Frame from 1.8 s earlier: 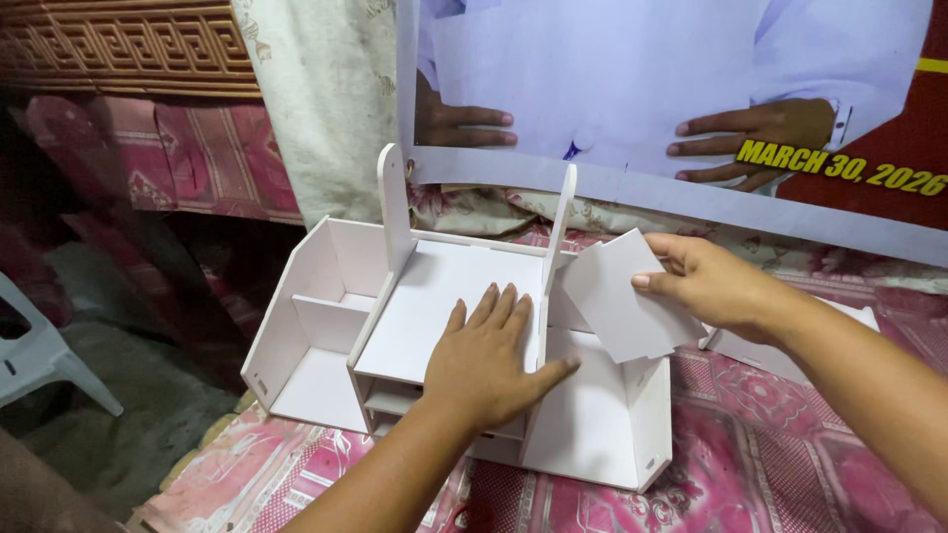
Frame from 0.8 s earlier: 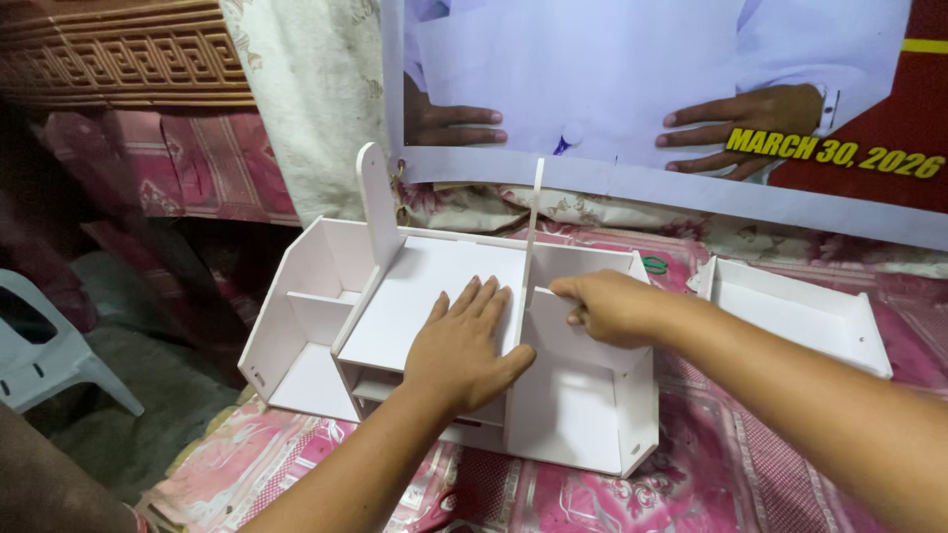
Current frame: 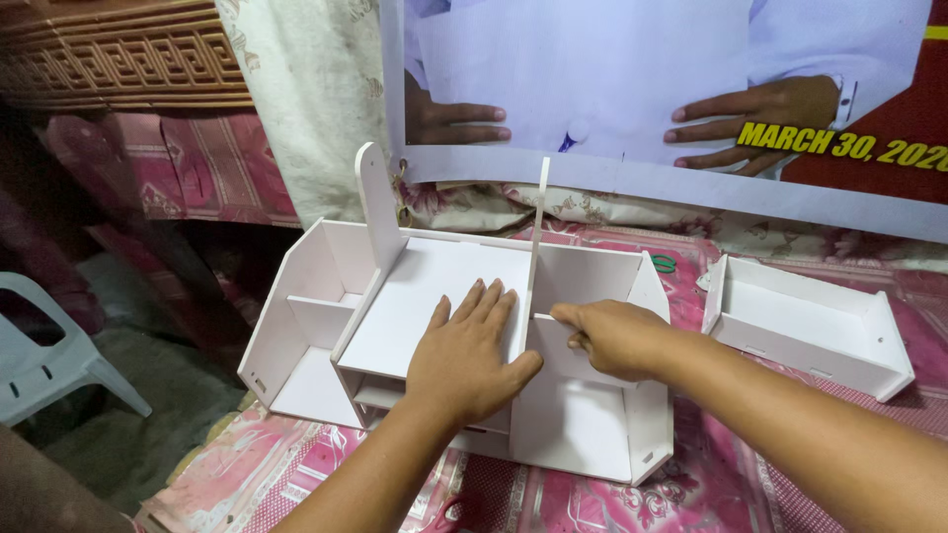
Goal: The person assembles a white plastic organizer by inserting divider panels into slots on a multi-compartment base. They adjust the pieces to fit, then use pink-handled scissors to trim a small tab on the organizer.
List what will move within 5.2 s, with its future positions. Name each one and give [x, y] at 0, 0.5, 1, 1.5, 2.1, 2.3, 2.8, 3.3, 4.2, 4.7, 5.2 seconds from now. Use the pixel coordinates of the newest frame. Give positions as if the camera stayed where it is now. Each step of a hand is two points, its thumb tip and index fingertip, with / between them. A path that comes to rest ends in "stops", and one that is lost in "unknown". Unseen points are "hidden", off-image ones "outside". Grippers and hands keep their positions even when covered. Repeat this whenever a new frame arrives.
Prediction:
white square divider panel: [570, 355] [562, 364] [560, 362] [558, 365] [583, 369] [591, 364] [615, 362] [619, 361] [625, 357] stops
left hand: [529, 362]/[504, 291] [528, 363]/[501, 293] [526, 362]/[501, 290] [525, 361]/[499, 291] [505, 338]/[500, 301] [505, 330]/[502, 299] [594, 353]/[602, 316] [578, 359]/[589, 349] [616, 369]/[605, 352] [616, 368]/[603, 355] [594, 352]/[601, 344]
right hand: [572, 344]/[566, 329] [574, 353]/[566, 340] [578, 359]/[562, 343] [578, 365]/[555, 338] [565, 375]/[550, 353] [575, 338]/[567, 317] [677, 354]/[665, 340] [666, 383]/[655, 381] [644, 387]/[625, 374] [643, 389]/[625, 381] [665, 400]/[657, 392]

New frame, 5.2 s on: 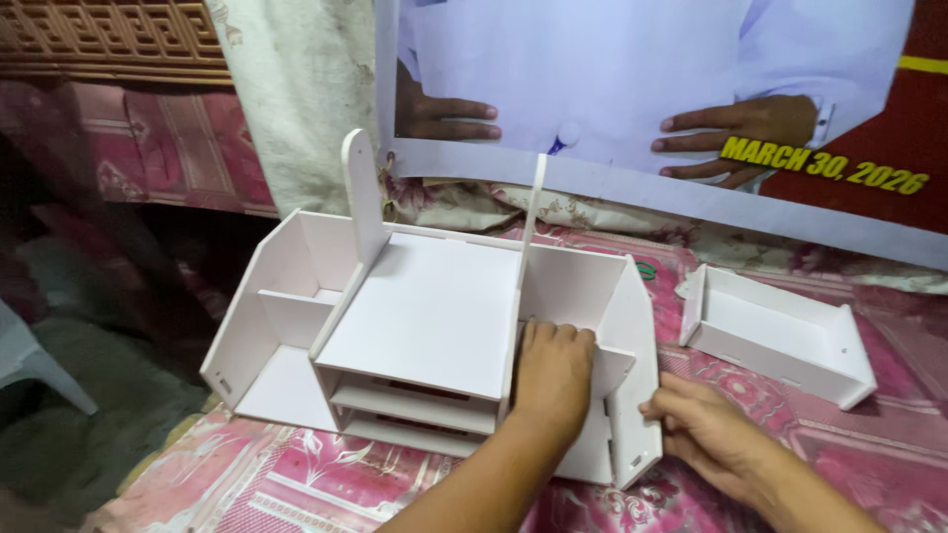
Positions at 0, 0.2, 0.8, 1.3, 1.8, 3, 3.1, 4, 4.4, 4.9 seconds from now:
white square divider panel: [607, 370] [599, 367] [541, 353] [537, 354] [558, 360] [600, 358] [602, 360] [565, 360] stops
left hand: [574, 356]/[582, 348] [566, 349]/[573, 350] [514, 319]/[487, 304] [511, 366]/[488, 299] [508, 362]/[482, 294] [584, 358]/[584, 347] [585, 360]/[583, 350] [542, 360]/[472, 296] [507, 366]/[483, 298] [517, 355]/[488, 286]
right hand: [642, 407]/[633, 399] [631, 404]/[613, 394] [540, 367]/[542, 323] [531, 350]/[529, 338] [660, 397]/[650, 375] [623, 407]/[608, 401] [623, 407]/[611, 409] [660, 372]/[638, 392] [625, 412]/[615, 416] [638, 389]/[630, 409]

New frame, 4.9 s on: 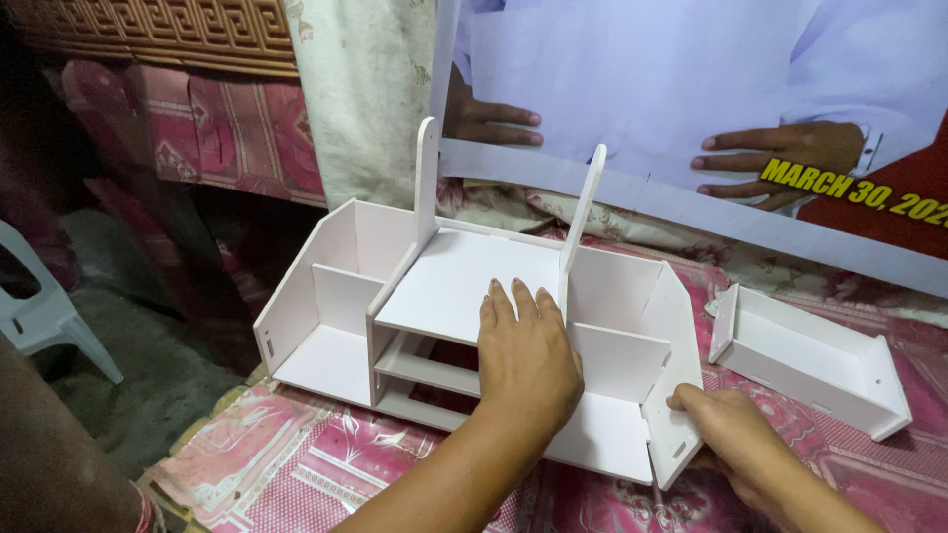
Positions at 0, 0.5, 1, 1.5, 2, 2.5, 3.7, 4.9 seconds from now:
left hand: [562, 351]/[536, 285] [600, 465]/[611, 428] [613, 459]/[608, 453] [621, 466]/[624, 442] [618, 461]/[625, 445] [625, 456]/[625, 447] [652, 462]/[662, 429] [562, 353]/[545, 282]
right hand: [673, 397]/[663, 417] [670, 381]/[679, 411] [661, 372]/[674, 401] [684, 407]/[660, 410] [674, 414]/[650, 411] [703, 371]/[661, 395] [654, 387]/[648, 416] [637, 368]/[638, 359]

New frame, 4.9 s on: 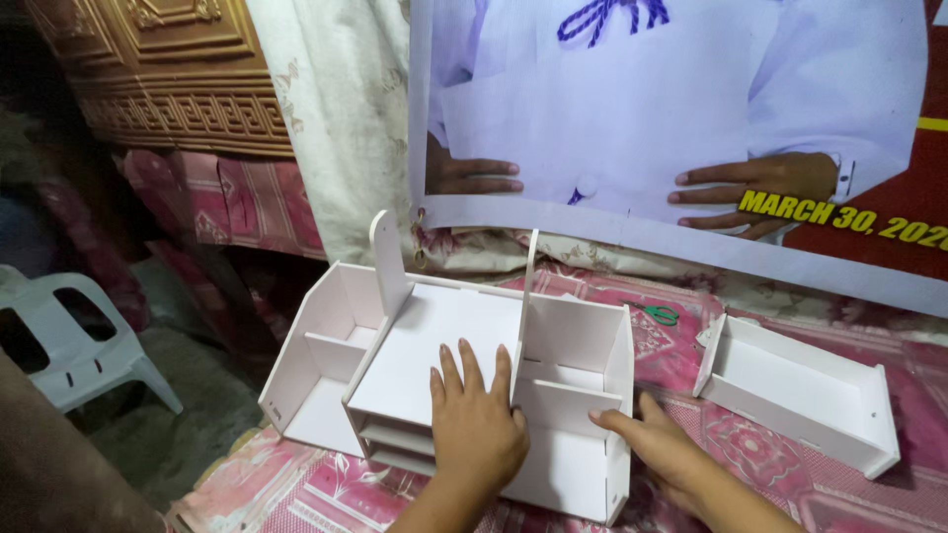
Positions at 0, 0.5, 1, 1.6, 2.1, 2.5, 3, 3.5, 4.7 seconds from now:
white multi-compartment organizer: [441, 388] [431, 384] [410, 315] [441, 348] [458, 333] [446, 319] [446, 335] [448, 338] [460, 326]
left hand: [514, 415]/[497, 349] [513, 391]/[500, 335] [442, 288]/[422, 232] [381, 299]/[405, 269] [394, 296]/[416, 278] [345, 224]/[320, 221] [396, 142]/[398, 92] [389, 131]/[363, 89] [380, 264]/[422, 267]
right hand: [599, 421]/[607, 410] [605, 408]/[606, 396] [648, 294]/[724, 218] [571, 172]/[597, 100] [606, 119]/[564, 108] [598, 114]/[555, 101] [589, 108]/[539, 106] [575, 115]/[534, 109] [534, 358]/[535, 358]

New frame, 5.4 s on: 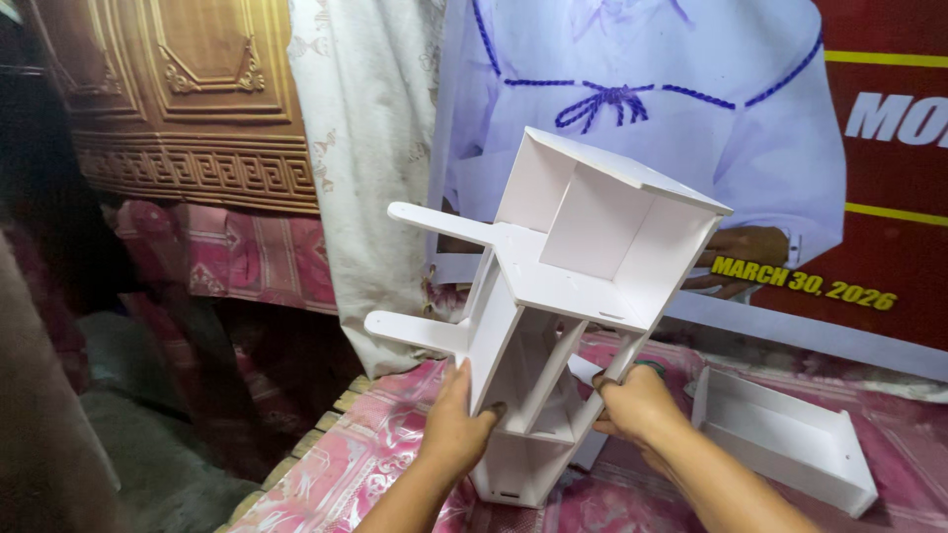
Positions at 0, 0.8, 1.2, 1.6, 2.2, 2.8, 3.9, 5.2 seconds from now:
white multi-compartment organizer: [541, 333] [566, 343] [527, 377] [506, 387] [529, 364] [505, 377] [500, 381] [509, 378]
small white tabbed panel: [590, 450] hidden hidden hidden hidden hidden hidden [652, 414]
left hand: [497, 410]/[459, 355] [497, 362]/[498, 348] [470, 386]/[468, 367] [456, 411]/[442, 372] [565, 391]/[550, 327] [600, 372]/[588, 346] [642, 383]/[623, 360] [646, 388]/[627, 343]
right hand: [593, 376]/[589, 387] [598, 410]/[580, 414] [542, 441]/[527, 456] [591, 460]/[577, 465] [678, 410]/[670, 408] [616, 401]/[611, 398] [623, 384]/[617, 364] [650, 434]/[639, 399]

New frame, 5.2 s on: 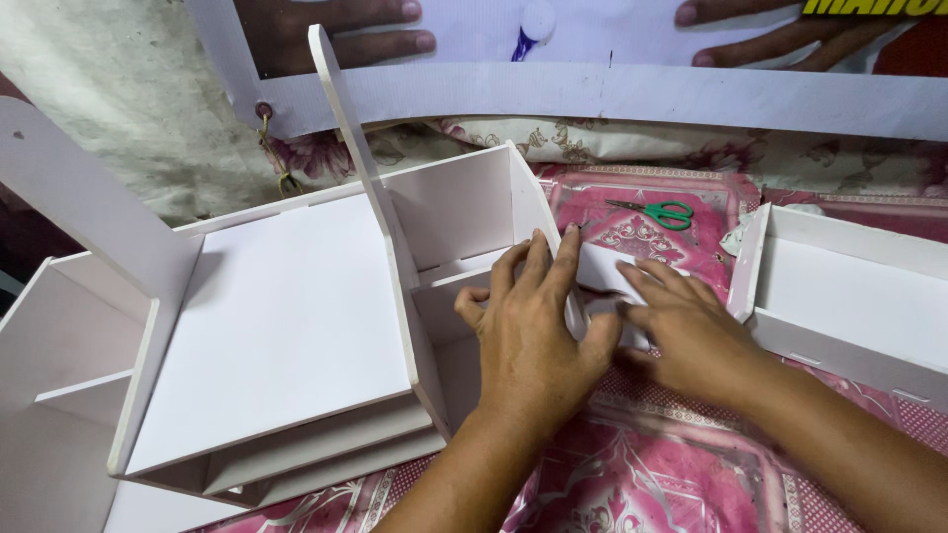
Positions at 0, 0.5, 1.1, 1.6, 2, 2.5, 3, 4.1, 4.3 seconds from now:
white multi-compartment organizer: [281, 370] [272, 368] [272, 368] [272, 368] [272, 368] [272, 368] [310, 358] [287, 362] [284, 359]
small white tabbed panel: [630, 326] [646, 314] [609, 271] [640, 221] [508, 322] [519, 455] [594, 410] [481, 370] [479, 375]
small white notched panel: [615, 271] [628, 270] [629, 250] [630, 232] [525, 441] outside [599, 479] stops
left hand: [604, 322]/[568, 228] [602, 329]/[570, 233] [598, 331]/[562, 235] [569, 278]/[549, 236] [453, 310]/[452, 295] [397, 516]/[376, 473] [470, 384]/[389, 295] [413, 460]/[368, 305] [416, 459]/[373, 301]
right hand: [621, 364]/[609, 302] [661, 350]/[664, 277] [639, 303]/[629, 236] [642, 237]/[634, 221] [520, 394]/[527, 282] [531, 482]/[536, 416] [616, 425]/[612, 405] [520, 364]/[501, 342] [534, 372]/[511, 352]

